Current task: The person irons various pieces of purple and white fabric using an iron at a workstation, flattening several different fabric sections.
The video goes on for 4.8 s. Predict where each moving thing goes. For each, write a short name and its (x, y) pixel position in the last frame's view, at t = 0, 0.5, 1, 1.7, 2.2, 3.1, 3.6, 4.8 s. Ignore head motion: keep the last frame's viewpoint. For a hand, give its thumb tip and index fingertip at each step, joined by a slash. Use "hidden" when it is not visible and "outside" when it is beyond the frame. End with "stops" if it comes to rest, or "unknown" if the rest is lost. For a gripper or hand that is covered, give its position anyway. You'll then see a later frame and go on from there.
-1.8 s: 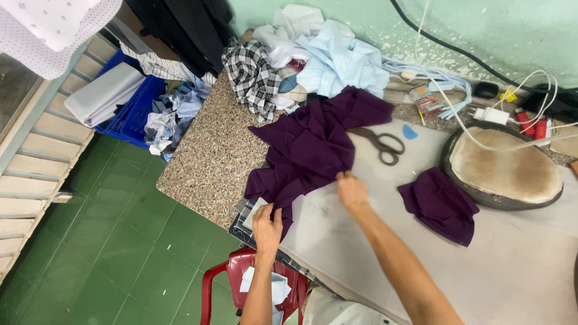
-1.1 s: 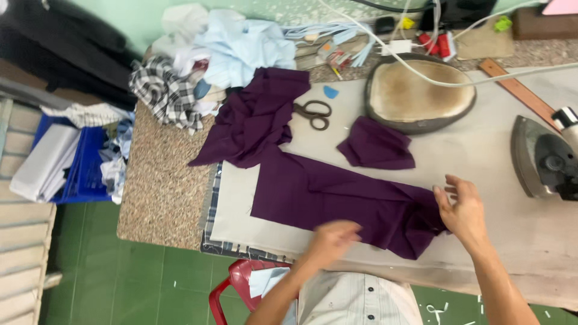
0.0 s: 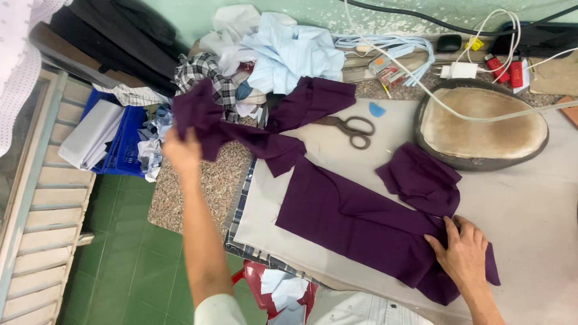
long purple fabric piece: (370, 230) (370, 230) (370, 230) (303, 206) (227, 180) stops
jagged purple fabric piece: (221, 131) (229, 179) (205, 217) stops
small folded purple fabric piece: (420, 179) (405, 169) (301, 227) (315, 278) (316, 262) (405, 208) stops
tapered purple fabric scrap: (312, 101) (312, 101) (312, 101) (312, 101) (312, 101) (296, 123) (317, 36) (317, 36)
left hand: (191, 128)/(185, 128) (240, 191)/(220, 177) (293, 230)/(295, 220) (312, 276)/(311, 265) (308, 260)/(310, 255) unknown
right hand: (426, 239)/(446, 218) (409, 181)/(446, 157) (320, 271)/(313, 260) (301, 218)/(289, 201) (289, 193)/(292, 172) (298, 114)/(299, 111) (525, 200)/(536, 189) (328, 141)/(324, 129)

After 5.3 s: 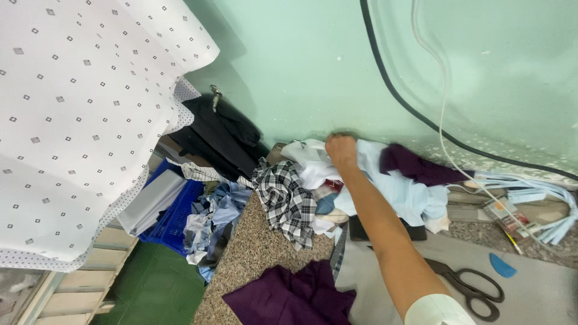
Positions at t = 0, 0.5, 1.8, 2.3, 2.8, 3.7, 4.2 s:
large white fabric piece: (314, 155) (215, 149) outside outside outside outside outside
right hand: (336, 147)/(336, 146) (291, 208)/(286, 193) outside outside outside outside outside

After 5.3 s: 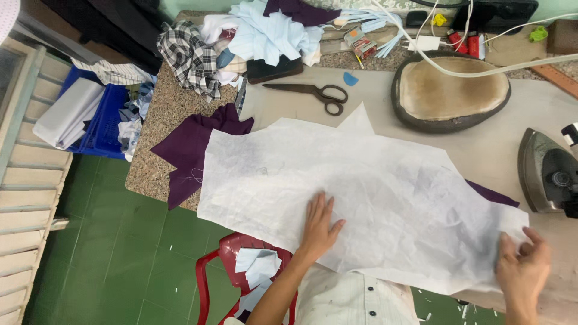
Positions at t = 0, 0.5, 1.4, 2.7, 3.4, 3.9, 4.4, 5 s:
small folded purple fabric piece: (492, 194) (492, 194) (369, 190) hidden (404, 124) stops
large white fabric piece: (357, 199) (292, 187) (244, 216) (290, 147) (325, 164) (325, 164) (325, 164) (332, 161)
left hand: (343, 221)/(332, 198) (371, 257)/(362, 229) (173, 251)/(158, 252) (163, 210)/(159, 207) (265, 300)/(279, 279) unknown
right hand: (504, 235)/(525, 231) (352, 179)/(354, 166) (379, 175)/(384, 174) (400, 143)/(371, 133) (416, 231)/(399, 204) (416, 233)/(428, 214) (412, 221)/(426, 204) (418, 204)/(419, 208)

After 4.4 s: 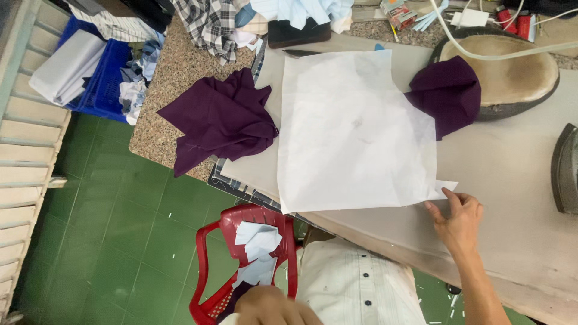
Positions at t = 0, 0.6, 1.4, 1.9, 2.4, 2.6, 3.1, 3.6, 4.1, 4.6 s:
small folded purple fabric piece: (446, 95) (446, 95) (446, 95) (446, 95) (440, 104) (529, 44) (501, 42) stops
large white fabric piece: (354, 134) (356, 135) (310, 85) (370, 249) (336, 180) (340, 180) (342, 185) (348, 124) (340, 123) (349, 150)
left hand: outside (279, 205)/(281, 206) (190, 168)/(190, 167) (218, 212)/(214, 197) (256, 146)/(247, 137) (271, 155)/(266, 144) (296, 148)/(289, 129) (303, 97)/(299, 71) (320, 209)/(307, 186) (354, 207)/(355, 199)
right hand: (429, 206)/(446, 190) (441, 189)/(441, 193) (445, 114)/(447, 116) (490, 224)/(489, 230) (470, 93)/(482, 84) (562, 35)/(568, 30) (384, 134)/(390, 113) (412, 101)/(422, 70) (399, 186)/(408, 160) (402, 228)/(413, 204)

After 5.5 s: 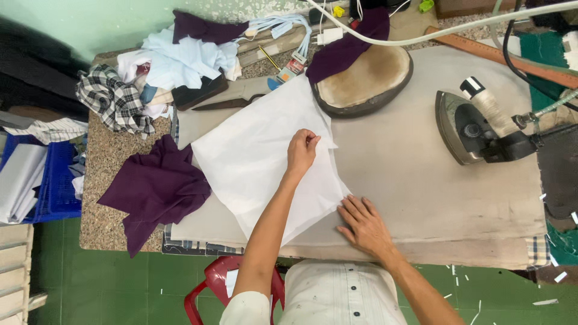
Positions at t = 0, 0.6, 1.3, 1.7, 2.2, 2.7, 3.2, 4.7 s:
large white fabric piece: (269, 161) (270, 159) (269, 161) (289, 273) (211, 131) (269, 162) (269, 198) (273, 185)
left hand: (318, 137)/(313, 140) (290, 240)/(275, 217) (296, 232)/(278, 215) outside (132, 193)/(133, 181) (241, 241)/(251, 228) (214, 277)/(232, 251) (312, 194)/(308, 182)
right hand: (336, 227)/(337, 207) (345, 232)/(345, 210) (336, 198)/(332, 194) outside/(359, 320) (301, 116)/(291, 107) (340, 216)/(324, 206) (334, 188)/(330, 177) (390, 197)/(399, 180)

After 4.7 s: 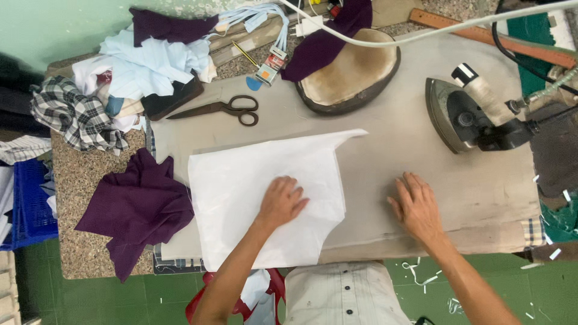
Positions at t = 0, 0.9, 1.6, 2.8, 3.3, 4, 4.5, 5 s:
large white fabric piece: (266, 199) (271, 198) (270, 196) (270, 196) (270, 196) (272, 195) (262, 195) (226, 186)
left hand: (308, 202)/(303, 188) (316, 169)/(315, 155) (319, 179)/(320, 165) (274, 172)/(263, 152) (254, 164)/(244, 146) (219, 153)/(214, 146) (207, 150)/(202, 149) (144, 179)/(124, 169)
right hand: (388, 198)/(396, 179) (390, 210)/(399, 194) (389, 211)/(398, 195) (328, 145)/(327, 129) (319, 161)/(318, 144) (307, 138)/(301, 127) (296, 126)/(289, 116) (300, 83)/(302, 79)

